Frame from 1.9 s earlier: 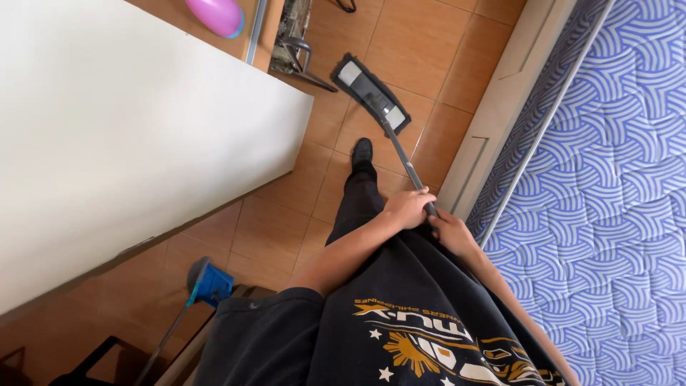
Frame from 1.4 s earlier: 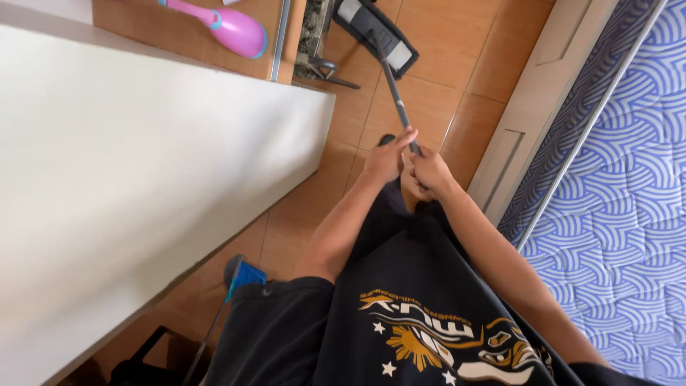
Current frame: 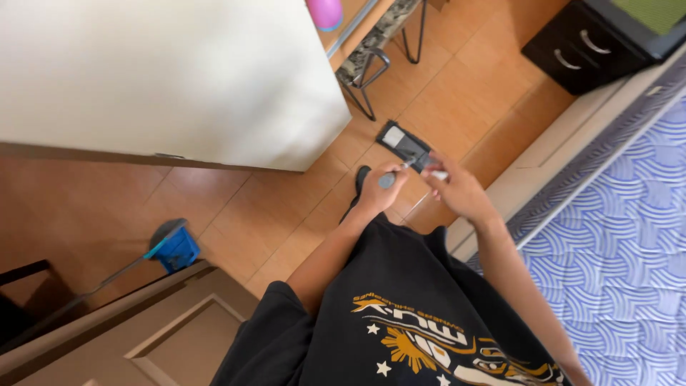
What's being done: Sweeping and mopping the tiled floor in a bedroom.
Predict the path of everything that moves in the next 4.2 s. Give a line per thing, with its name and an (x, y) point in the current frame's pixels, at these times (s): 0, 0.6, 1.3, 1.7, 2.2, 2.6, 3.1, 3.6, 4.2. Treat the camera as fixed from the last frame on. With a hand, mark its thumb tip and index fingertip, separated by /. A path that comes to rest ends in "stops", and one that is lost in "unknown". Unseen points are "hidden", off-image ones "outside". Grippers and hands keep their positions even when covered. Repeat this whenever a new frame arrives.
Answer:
gray flat mop: (409, 158) (371, 112) (423, 134) (456, 178) (456, 202) (450, 203) stops
pink spray bottle: (325, 13) (325, 13) (468, 165) (496, 262) (486, 251) stops
left hand: (407, 170)/(401, 173) (372, 131)/(367, 133) (427, 165)/(422, 167) (472, 231)/(460, 229) (462, 246)/(452, 245) (457, 246)/(447, 245) (460, 247)/(450, 245) stops
right hand: (426, 175)/(431, 157) outside (480, 115)/(497, 107) (505, 230)/(506, 233) (498, 238)/(500, 235) (496, 241)/(495, 239) (492, 243)/(491, 238) stops

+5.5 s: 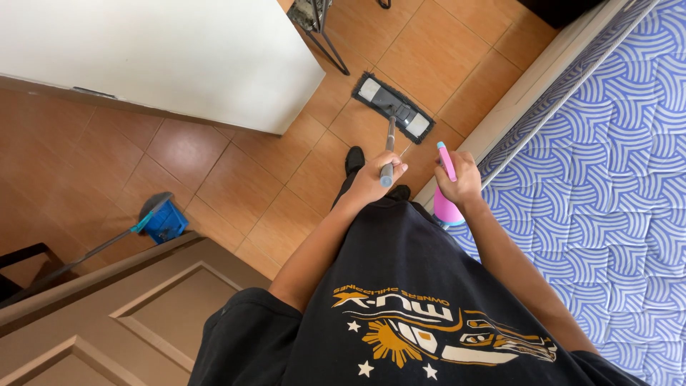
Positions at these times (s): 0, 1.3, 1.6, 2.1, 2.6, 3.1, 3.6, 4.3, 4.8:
pink spray bottle: (447, 195) (443, 196) (444, 194) (443, 191) (446, 199) (446, 195) (454, 182) stops
right hand: (440, 167)/(441, 164) (433, 167)/(437, 167) (436, 166)/(439, 167) (439, 167)/(441, 167) (437, 171)/(442, 173) (440, 162)/(447, 168) (452, 150)/(456, 154) (448, 144)/(455, 148) (445, 149)/(449, 148)

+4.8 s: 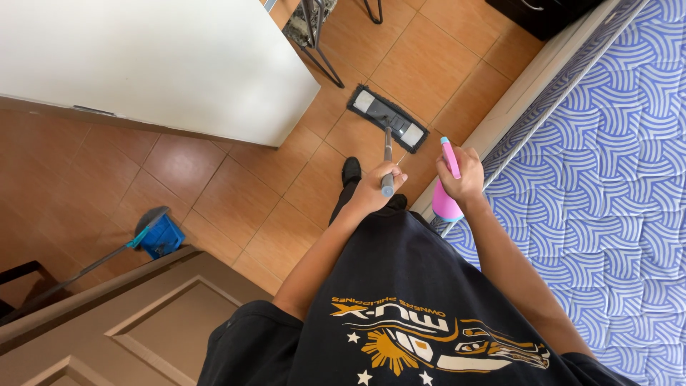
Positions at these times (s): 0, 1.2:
pink spray bottle: (447, 190) (442, 203)
right hand: (440, 160)/(443, 159) (440, 178)/(443, 181)

